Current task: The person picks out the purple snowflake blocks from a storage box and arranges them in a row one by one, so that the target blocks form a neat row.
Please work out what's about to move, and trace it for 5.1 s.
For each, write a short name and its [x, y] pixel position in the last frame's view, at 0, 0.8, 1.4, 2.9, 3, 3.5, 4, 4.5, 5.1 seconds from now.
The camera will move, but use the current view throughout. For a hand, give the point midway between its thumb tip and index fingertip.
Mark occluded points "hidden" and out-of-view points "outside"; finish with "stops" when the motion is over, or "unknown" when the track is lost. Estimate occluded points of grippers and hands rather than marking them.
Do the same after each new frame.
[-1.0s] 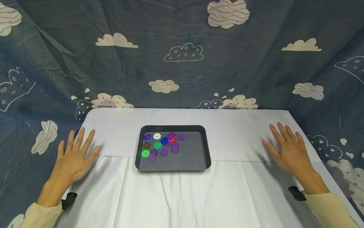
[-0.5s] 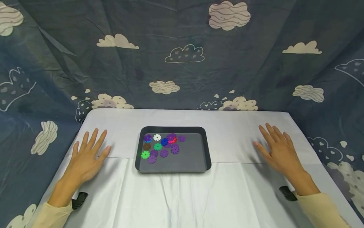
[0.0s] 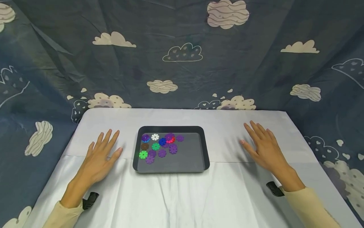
left hand: [126, 140] [144, 147] [146, 152] stops
right hand: [247, 133] [224, 134] [208, 137] [179, 144] [179, 145] stops

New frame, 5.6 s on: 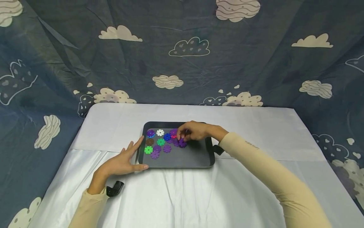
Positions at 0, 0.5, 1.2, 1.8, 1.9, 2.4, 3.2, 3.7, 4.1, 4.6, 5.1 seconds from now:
purple snowflake block: [182, 143] [186, 137] [201, 129] [218, 128] [219, 128] [221, 132] stops
right hand: [187, 140] [191, 134] [206, 127] [221, 126] [223, 127] [225, 129] [225, 132] [225, 131] [225, 131] [225, 131] [223, 127]

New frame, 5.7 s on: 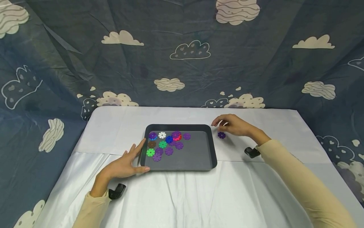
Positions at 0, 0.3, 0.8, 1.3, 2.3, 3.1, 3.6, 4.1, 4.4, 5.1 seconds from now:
right hand: [220, 128] [215, 128] [204, 127] [193, 135] [185, 144] [184, 146] [185, 147] [186, 147] [187, 147] [190, 143]

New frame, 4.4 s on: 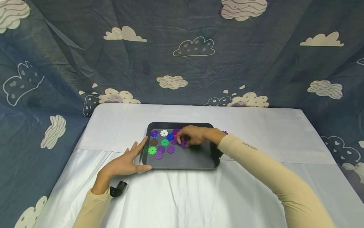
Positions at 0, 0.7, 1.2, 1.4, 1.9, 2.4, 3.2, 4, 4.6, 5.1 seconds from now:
purple snowflake block: [184, 144] [187, 143] [190, 138] [193, 135] [204, 128] [217, 126] [231, 131] [233, 133] stops
right hand: [189, 146] [193, 142] [195, 137] [198, 135] [208, 128] [220, 126] [236, 130] stops

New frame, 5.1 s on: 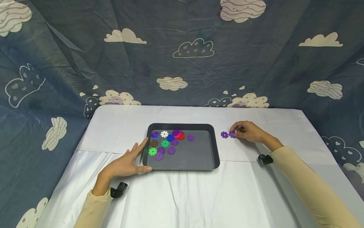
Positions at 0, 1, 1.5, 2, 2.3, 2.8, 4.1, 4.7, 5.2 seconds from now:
right hand: [237, 133] [238, 133] [238, 131] [231, 128] [226, 128] [219, 128] [196, 138] stops

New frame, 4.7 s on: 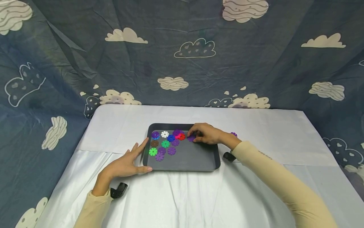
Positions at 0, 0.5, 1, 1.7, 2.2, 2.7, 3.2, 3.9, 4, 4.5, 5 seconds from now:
purple snowflake block: [192, 138] [192, 138] [192, 139] [193, 140] [194, 140] [194, 137] [199, 130] [219, 127] [222, 128] [235, 129] [243, 136]
right hand: [195, 138] [195, 138] [195, 139] [196, 141] [197, 142] [197, 139] [202, 132] [222, 128] [225, 128] [238, 130] [247, 134]

